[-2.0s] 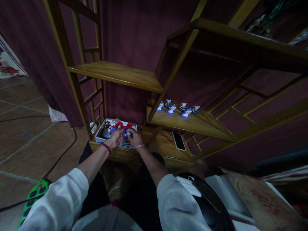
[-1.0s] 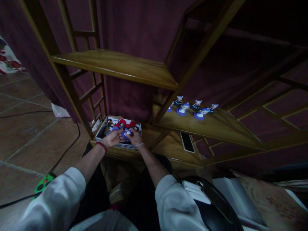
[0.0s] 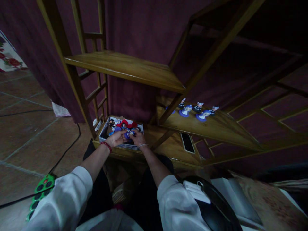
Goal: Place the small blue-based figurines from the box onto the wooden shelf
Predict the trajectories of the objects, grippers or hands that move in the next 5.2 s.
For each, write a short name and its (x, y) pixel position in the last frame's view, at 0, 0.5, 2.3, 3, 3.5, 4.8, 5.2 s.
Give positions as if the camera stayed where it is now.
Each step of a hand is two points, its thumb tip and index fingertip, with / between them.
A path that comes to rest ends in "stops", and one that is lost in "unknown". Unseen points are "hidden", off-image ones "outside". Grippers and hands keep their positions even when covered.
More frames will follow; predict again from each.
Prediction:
small blue-based figurine: (130, 133) (130, 134) (131, 133) (133, 134) (134, 134) (133, 139) (134, 137)
right hand: (130, 135)/(130, 132) (130, 136)/(130, 132) (131, 135)/(131, 130) (133, 136)/(133, 132) (134, 137)/(133, 132) (132, 141)/(129, 137) (131, 138)/(132, 136)

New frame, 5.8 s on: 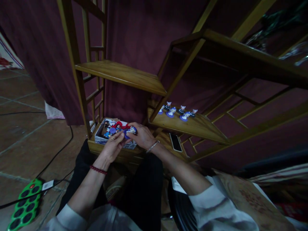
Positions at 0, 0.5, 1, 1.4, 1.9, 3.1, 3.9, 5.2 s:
small blue-based figurine: (130, 132) (139, 134) (135, 133) (130, 132) (128, 133) (119, 135) (120, 134) (123, 133)
left hand: (125, 135)/(126, 132) (134, 137)/(135, 134) (130, 136)/(131, 131) (125, 135)/(127, 131) (124, 134)/(125, 132) (115, 134)/(118, 133) (116, 135)/(116, 134) (118, 135)/(118, 133)
right hand: (128, 134)/(127, 127) (140, 136)/(137, 130) (137, 135)/(135, 129) (132, 134)/(130, 129) (130, 135)/(127, 130) (119, 136)/(118, 133) (119, 135)/(120, 133) (123, 134)/(121, 130)

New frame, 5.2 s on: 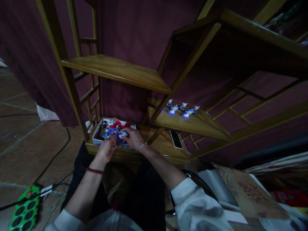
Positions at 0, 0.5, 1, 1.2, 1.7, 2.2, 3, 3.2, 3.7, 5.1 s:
small blue-based figurine: (122, 135) (127, 134) (130, 135) (131, 136) (132, 138) (132, 139) (135, 141) (136, 141) (136, 141) (146, 128)
left hand: (117, 137)/(117, 136) (122, 138)/(123, 132) (125, 139)/(125, 133) (126, 139)/(126, 135) (127, 141)/(126, 138) (129, 143)/(128, 134) (131, 146)/(130, 136) (131, 146)/(130, 135) (133, 144)/(131, 136) (141, 131)/(140, 123)
right hand: (122, 137)/(121, 132) (128, 135)/(125, 129) (131, 137)/(131, 131) (133, 138)/(132, 132) (134, 140)/(132, 135) (134, 142)/(131, 138) (135, 143)/(134, 137) (134, 142)/(134, 138) (137, 143)/(134, 137) (147, 131)/(142, 125)

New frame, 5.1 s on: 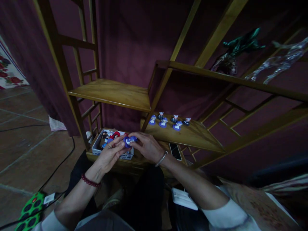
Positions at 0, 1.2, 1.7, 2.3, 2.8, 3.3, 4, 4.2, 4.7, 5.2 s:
small blue-based figurine: (130, 141) (119, 143) (123, 143) (121, 145) (126, 137) (144, 140) (169, 141) (177, 138) (193, 137) (198, 132)
left hand: (126, 143)/(127, 136) (116, 144)/(117, 140) (118, 146)/(120, 142) (118, 146)/(121, 144) (122, 139)/(123, 137) (139, 142)/(140, 141) (166, 142)/(166, 142) (173, 139)/(174, 139) (190, 140)/(191, 140) unknown
right hand: (129, 143)/(126, 137) (119, 144)/(117, 141) (120, 144)/(120, 143) (121, 146)/(118, 143) (127, 139)/(126, 130) (142, 142)/(142, 134) (167, 145)/(166, 134) (173, 145)/(175, 133) (188, 143)/(188, 136) (195, 137)/(197, 129)

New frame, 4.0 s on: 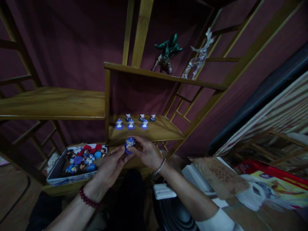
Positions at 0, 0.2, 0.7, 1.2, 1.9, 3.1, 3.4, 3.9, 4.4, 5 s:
small blue-based figurine: (130, 144) (138, 139) (154, 133) (159, 127) (159, 123) stops
left hand: (127, 147)/(127, 146) (135, 141)/(135, 141) (151, 137)/(151, 137) unknown
right hand: (128, 149)/(127, 137) (135, 147)/(137, 133) (151, 140)/(151, 133) (157, 132)/(158, 124) (157, 128)/(158, 119) (158, 129)/(157, 120) (162, 128)/(158, 119) (157, 123)/(155, 117) (156, 121)/(154, 117) (161, 129)/(159, 120)

